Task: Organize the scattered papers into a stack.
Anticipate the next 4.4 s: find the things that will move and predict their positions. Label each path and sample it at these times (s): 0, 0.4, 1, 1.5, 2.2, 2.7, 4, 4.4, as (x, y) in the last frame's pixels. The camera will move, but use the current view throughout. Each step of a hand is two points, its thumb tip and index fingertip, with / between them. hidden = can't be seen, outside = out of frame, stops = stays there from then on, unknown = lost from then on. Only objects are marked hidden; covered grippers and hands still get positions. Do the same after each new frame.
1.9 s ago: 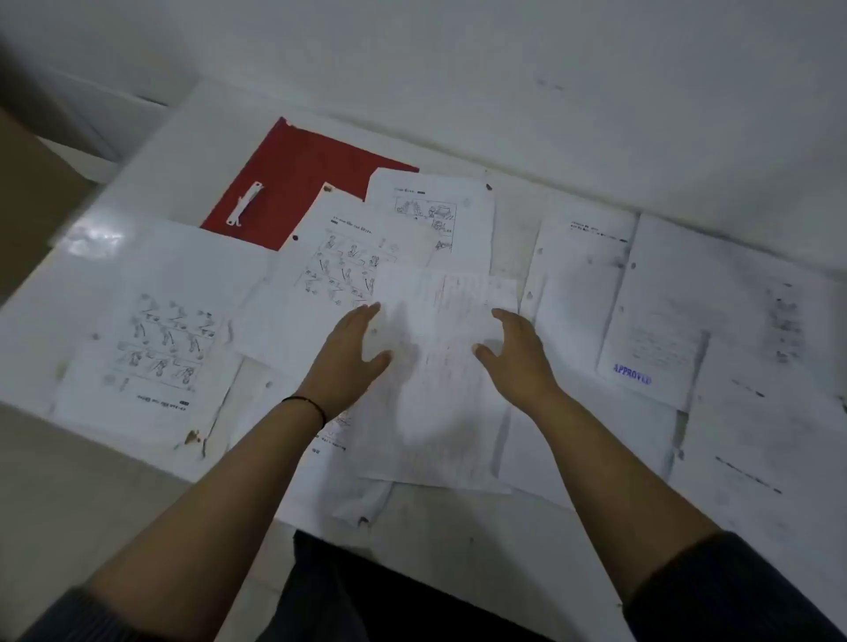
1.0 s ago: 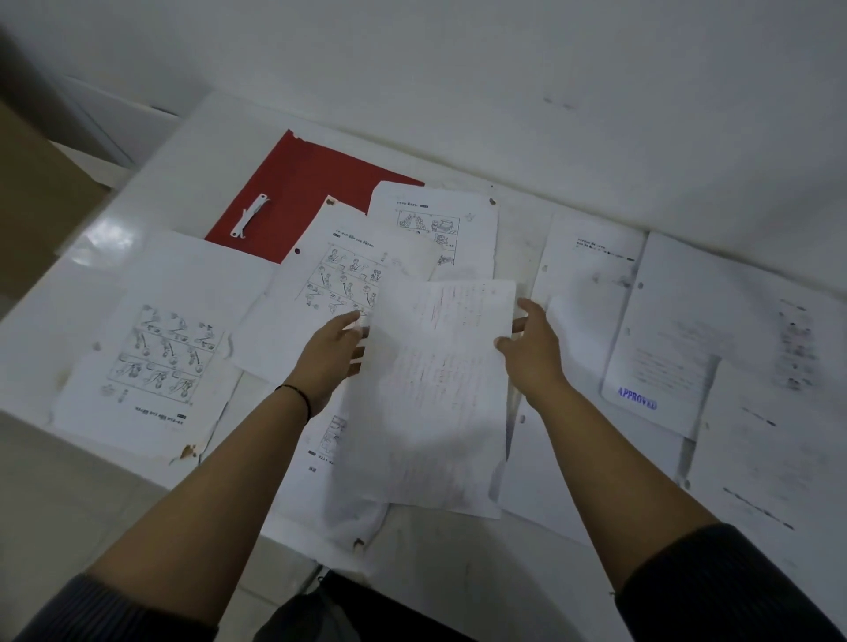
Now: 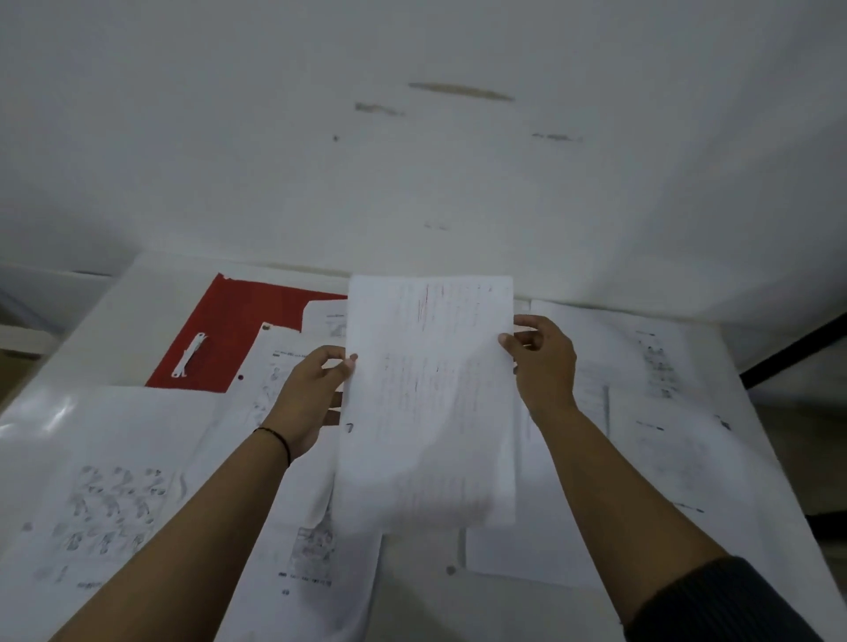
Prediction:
sheet with faint red writing: (429, 397) (477, 413) (562, 460) (569, 483) (567, 472) (573, 433) (479, 409) (435, 427)
worksheet with table and stained corner: (686, 477) (686, 477) (686, 477) (686, 477) (696, 497) (756, 429) (560, 416) (521, 435)
left hand: (352, 354)/(358, 361) (407, 360)/(411, 366) (482, 419)/(480, 426) (501, 446)/(504, 456) (508, 436)/(508, 441) (510, 401)/(511, 404) (474, 380)/(479, 384) (438, 383)/(445, 388)
right hand: (503, 335)/(510, 319) (558, 351)/(563, 336) (635, 400)/(637, 392) (691, 448)/(693, 432) (732, 438)/(723, 438) (779, 352)/(772, 348) (610, 361)/(614, 352) (570, 367)/(588, 348)

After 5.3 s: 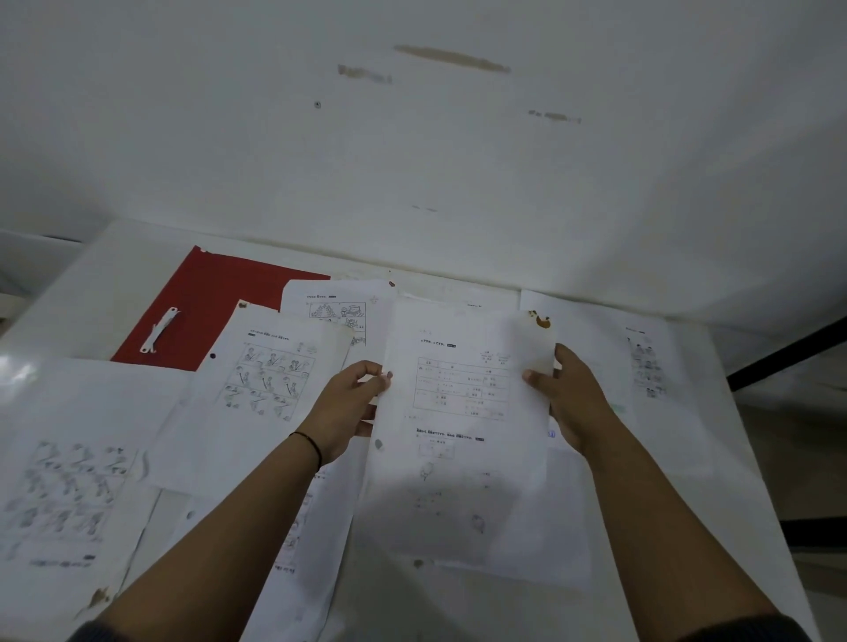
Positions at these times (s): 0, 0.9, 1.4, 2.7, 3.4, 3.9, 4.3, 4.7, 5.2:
worksheet with table and stained corner: (458, 430) (470, 427) (504, 447) (482, 438) (480, 414) (503, 413) (475, 436) (468, 467) hidden
sheet stamped APPROVED: (589, 342) (589, 342) (589, 342) (580, 379) (614, 344) (612, 334) (560, 381) (547, 407) (550, 417)
left hand: (388, 374)/(392, 382) (395, 393)/(401, 389) (433, 414)/(442, 397) (427, 435)/(427, 419) (424, 409)/(427, 395) (457, 395)/(462, 380) (456, 404)/(457, 385) (458, 420)/(458, 399) (457, 414)/(463, 393)
right hand: (524, 371)/(527, 346) (536, 363)/(536, 343) (566, 381)/(571, 364) (605, 380)/(637, 370) (676, 331)/(666, 322) (687, 311)/(674, 300) (633, 345)/(628, 337) (605, 369)/(609, 351) (604, 386)/(595, 360)

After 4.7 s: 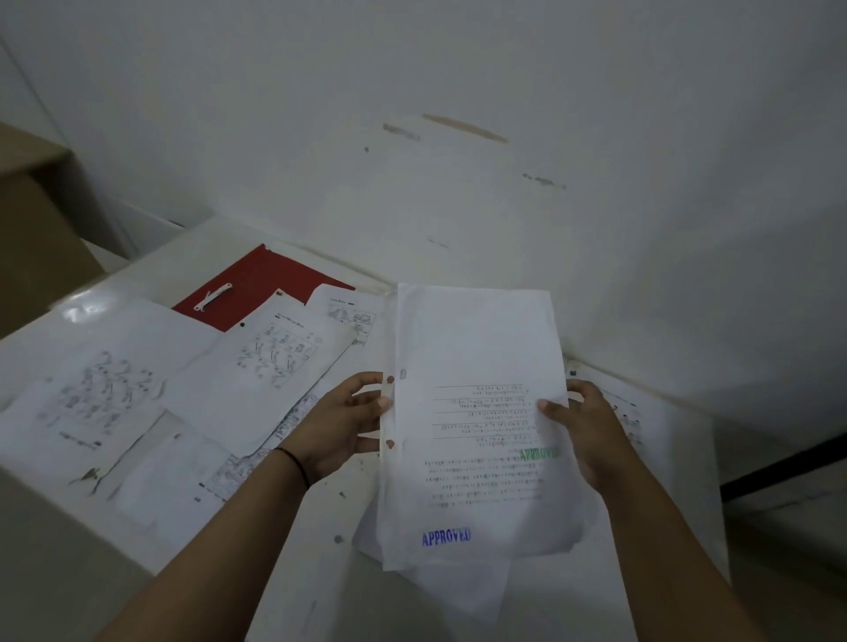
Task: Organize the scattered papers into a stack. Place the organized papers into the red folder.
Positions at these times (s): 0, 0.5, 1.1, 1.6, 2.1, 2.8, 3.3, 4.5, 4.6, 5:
sheet stamped APPROVED: (482, 421) (483, 431) (477, 424) (447, 431) (402, 434) (379, 406) (384, 400) (484, 440) (481, 438) (475, 430)
worksheet with cartoon panels: (635, 430) (635, 430) (635, 430) (635, 430) (635, 430) (635, 430) (635, 430) (635, 430) (635, 430) (617, 447)
left hand: (389, 399)/(398, 385) (390, 394)/(404, 382) (394, 396)/(404, 383) (374, 409)/(377, 393) (332, 397)/(344, 389) (323, 362)/(329, 362) (330, 360)/(336, 357) (447, 401)/(442, 392) (447, 399)/(443, 390) (445, 391)/(444, 383)
right hand: (540, 397)/(551, 385) (536, 412)/(537, 390) (529, 410)/(537, 386) (494, 417)/(503, 395) (443, 422)/(454, 402) (425, 399)/(430, 375) (431, 394)/(441, 374) (612, 450)/(619, 440) (616, 454)/(628, 444) (618, 466)/(659, 449)

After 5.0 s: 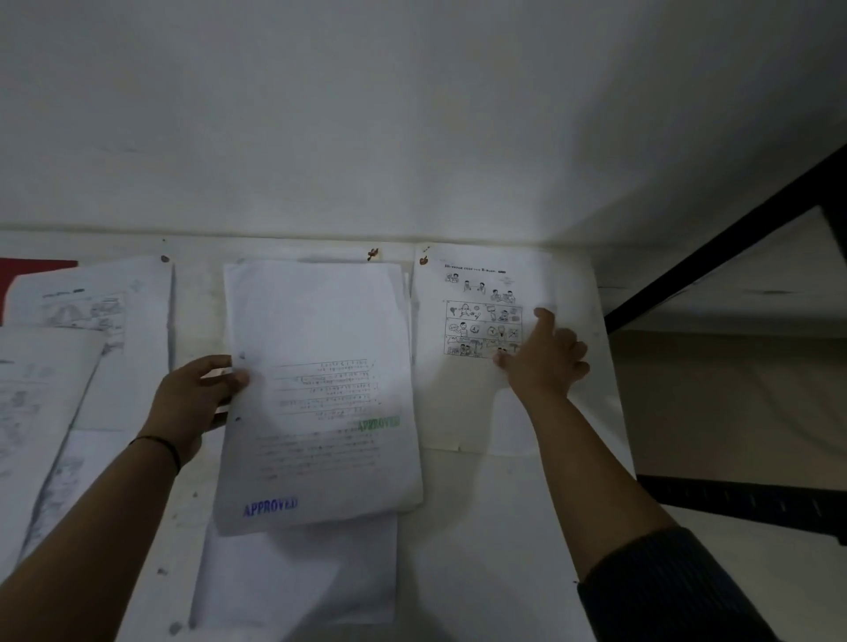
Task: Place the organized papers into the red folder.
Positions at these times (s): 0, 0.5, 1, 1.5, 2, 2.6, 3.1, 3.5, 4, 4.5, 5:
sheet stamped APPROVED: (320, 392) (296, 380) (222, 381) (57, 443) outside outside hidden hidden hidden hidden hidden
worksheet with cartoon panels: (484, 347) (468, 347) (446, 314) (208, 385) (62, 453) (55, 471) (42, 463) (39, 457) (33, 468) (60, 444) (95, 421)
worksheet with nine-picture grid: (29, 424) (29, 424) (29, 424) (29, 424) (29, 424) (29, 424) (29, 424) (29, 424) (29, 424) (29, 424) (51, 442)
left hand: (247, 374)/(245, 361) (213, 369)/(212, 353) (111, 389)/(110, 368) outside/(8, 404) outside outside outside outside outside outside outside
right hand: (497, 357)/(537, 317) (529, 325)/(521, 305) (537, 264)/(539, 243) (313, 328)/(298, 307) (198, 376)/(180, 364) (175, 411)/(217, 366) (164, 420)/(184, 376) (159, 422)/(182, 378) (143, 435)/(159, 393) (145, 421)/(140, 388) (169, 397)/(165, 369)

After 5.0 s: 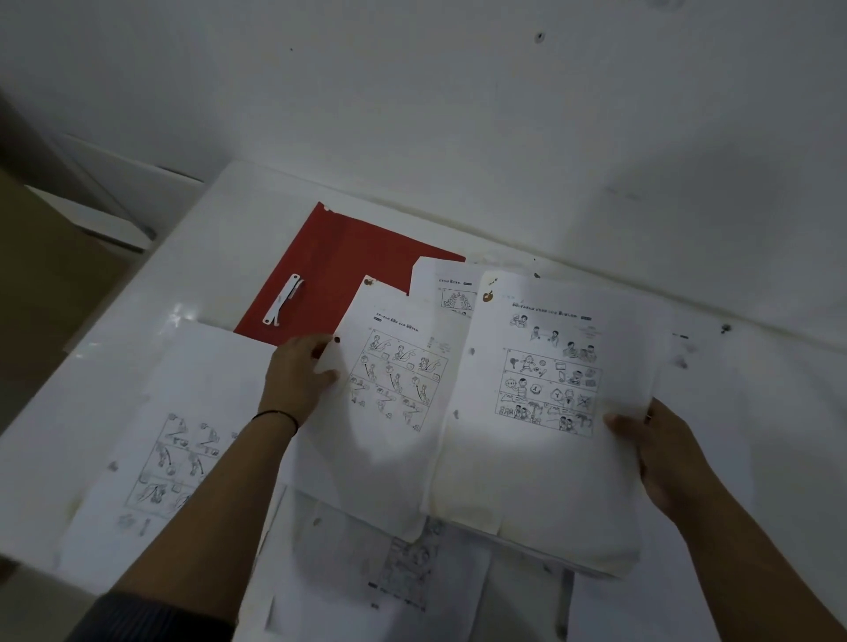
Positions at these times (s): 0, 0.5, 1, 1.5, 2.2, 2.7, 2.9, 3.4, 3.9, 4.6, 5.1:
worksheet with cartoon panels: (545, 417) (573, 415) (643, 439) (763, 521) outside hidden hidden hidden hidden hidden hidden
worksheet with nine-picture grid: (384, 400) (380, 390) (437, 410) (586, 477) (663, 529) (696, 530) (696, 532) (694, 524) (667, 506) (577, 485) (526, 467)
left hand: (337, 370)/(329, 339) (327, 341)/(333, 329) (363, 363)/(370, 343) (510, 440)/(509, 425) (607, 479)/(596, 466) (636, 475)/(619, 454) (642, 479)/(631, 456) (643, 475)/(621, 466) (614, 452)/(599, 441) (513, 386)/(515, 390) (467, 367)/(467, 375)
right hand: (606, 417)/(604, 389) (635, 416)/(635, 385) (714, 454)/(711, 412) (756, 510)/(752, 470) (781, 552)/(767, 509) (804, 543)/(776, 501) (797, 551)/(773, 505) (796, 542)/(770, 496) (769, 519)/(745, 473) (674, 499)/(657, 457) (633, 469)/(618, 438)

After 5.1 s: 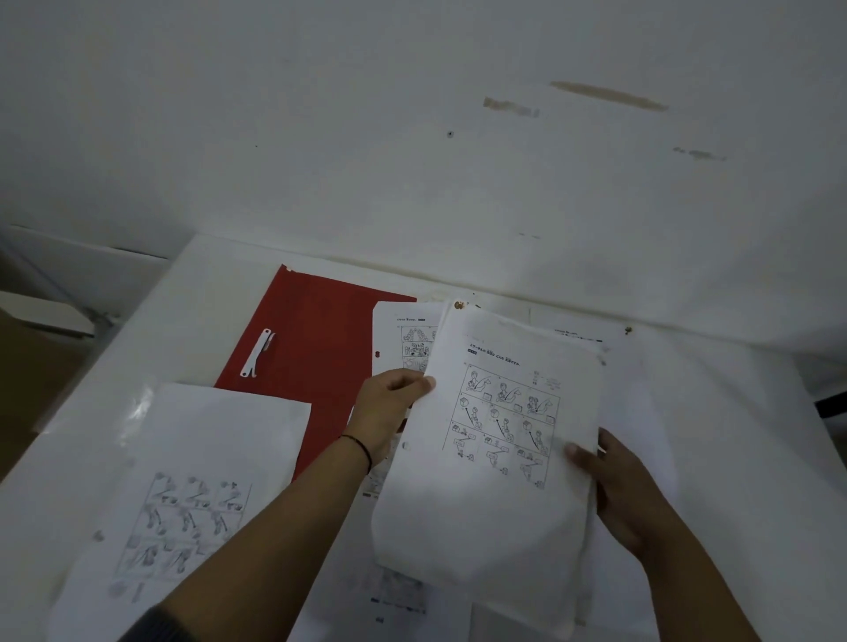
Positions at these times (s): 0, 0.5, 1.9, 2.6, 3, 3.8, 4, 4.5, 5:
worksheet with nine-picture grid: (492, 459) (493, 451) (494, 433) (481, 432) (512, 444) (476, 418) (466, 422) (454, 447) (449, 442)
blank hole-punched sheet: (619, 569) (619, 569) (619, 569) (619, 569) (619, 569) (619, 569) (619, 569) (608, 507) (635, 481)
left hand: (432, 380)/(432, 388) (426, 379)/(426, 384) (412, 433)/(411, 434) (415, 409)/(424, 394) (438, 418)/(451, 407) (419, 407)/(428, 395) (412, 405)/(420, 391) (409, 422)/(415, 408) (394, 426)/(403, 416)
right hand: (570, 438)/(558, 420) (564, 430)/(552, 417) (573, 419)/(565, 404) (557, 417)/(554, 400) (580, 419)/(576, 404) (620, 387)/(616, 377) (623, 412)/(642, 406) (620, 471)/(677, 436) (652, 419)/(653, 415)

